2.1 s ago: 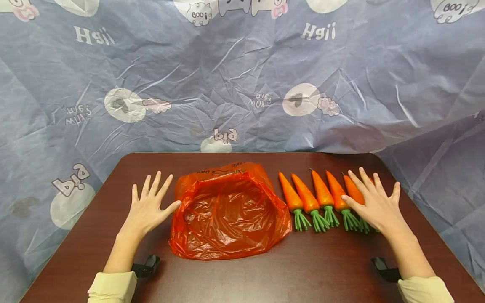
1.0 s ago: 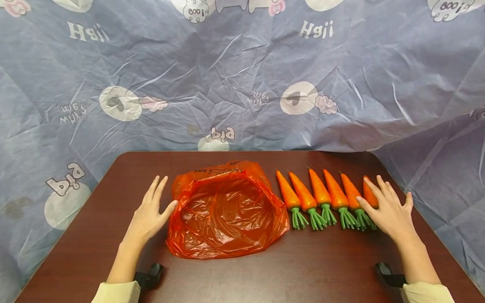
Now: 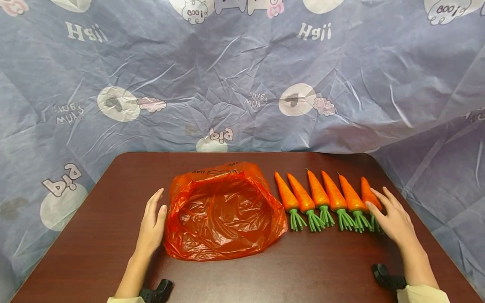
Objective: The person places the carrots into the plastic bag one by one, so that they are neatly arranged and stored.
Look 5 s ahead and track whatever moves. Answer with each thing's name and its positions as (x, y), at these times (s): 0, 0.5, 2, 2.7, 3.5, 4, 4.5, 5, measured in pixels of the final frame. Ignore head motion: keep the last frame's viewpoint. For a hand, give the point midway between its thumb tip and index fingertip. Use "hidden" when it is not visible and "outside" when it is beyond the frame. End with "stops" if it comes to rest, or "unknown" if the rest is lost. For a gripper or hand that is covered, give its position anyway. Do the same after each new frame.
orange carrot with green stalks: (370, 199) (370, 199) (371, 203) (374, 207) (373, 199) (364, 195) (353, 193) (339, 193)
left hand: (169, 197) (168, 203) (187, 212) (184, 211) stops
right hand: (376, 195) (376, 198) (376, 208) (377, 211) (377, 201) (367, 198) (355, 199) (342, 203)

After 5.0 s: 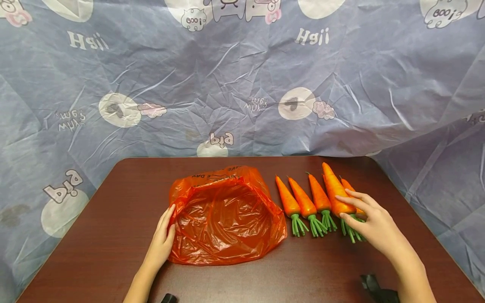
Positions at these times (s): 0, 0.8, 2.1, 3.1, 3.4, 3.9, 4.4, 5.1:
orange carrot with green stalks: (339, 197) (309, 208) (281, 231) (263, 237) (255, 236) (242, 231) (222, 225) (205, 216)
right hand: (342, 207) (317, 220) (289, 245) (270, 251) (262, 249) (247, 241) (227, 234) (208, 221)

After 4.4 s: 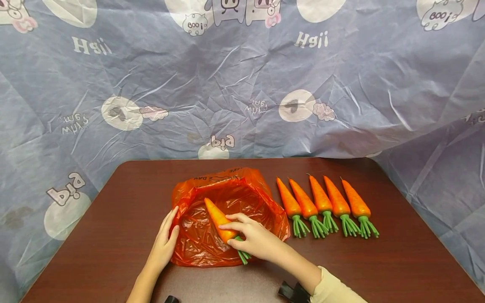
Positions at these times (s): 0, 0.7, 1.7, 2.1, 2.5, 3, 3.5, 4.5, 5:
orange carrot with green stalks: (224, 226) (207, 217) (190, 217) stops
right hand: (228, 235) (210, 223) (190, 218) (190, 219) (190, 221) (194, 220) (200, 212) (214, 201) (223, 201)

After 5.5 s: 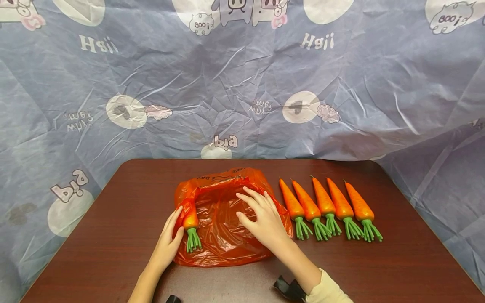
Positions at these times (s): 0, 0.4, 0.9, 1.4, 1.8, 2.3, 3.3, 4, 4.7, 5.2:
right hand: (241, 204) (257, 205) (276, 208) (303, 208) (319, 201) (339, 194) (365, 200) (364, 208) (366, 209) (366, 205)

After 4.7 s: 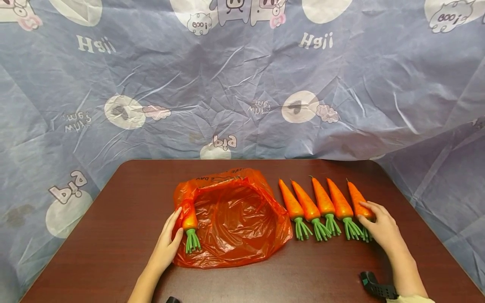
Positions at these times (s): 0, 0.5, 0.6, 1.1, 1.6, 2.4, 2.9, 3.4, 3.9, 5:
orange carrot with green stalks: (360, 205) (360, 202) (360, 202) (352, 200) (341, 200) (321, 202) (306, 209) (294, 222) (282, 228) (247, 235)
right hand: (365, 209) (365, 205) (365, 205) (357, 202) (346, 202) (328, 205) (314, 213) (301, 225) (288, 235) (252, 239)

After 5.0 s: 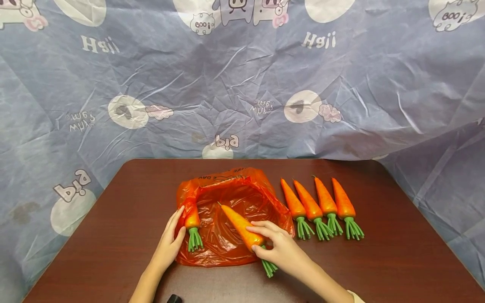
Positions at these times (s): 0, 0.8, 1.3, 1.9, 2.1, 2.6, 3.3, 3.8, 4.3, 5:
orange carrot with green stalks: (249, 234) (222, 220) (207, 210) (203, 211) (204, 212) (204, 212) stops
right hand: (255, 239) (224, 223) (209, 214) (205, 212) (206, 214) (206, 215) (213, 209) (223, 207) (237, 206) (261, 205)

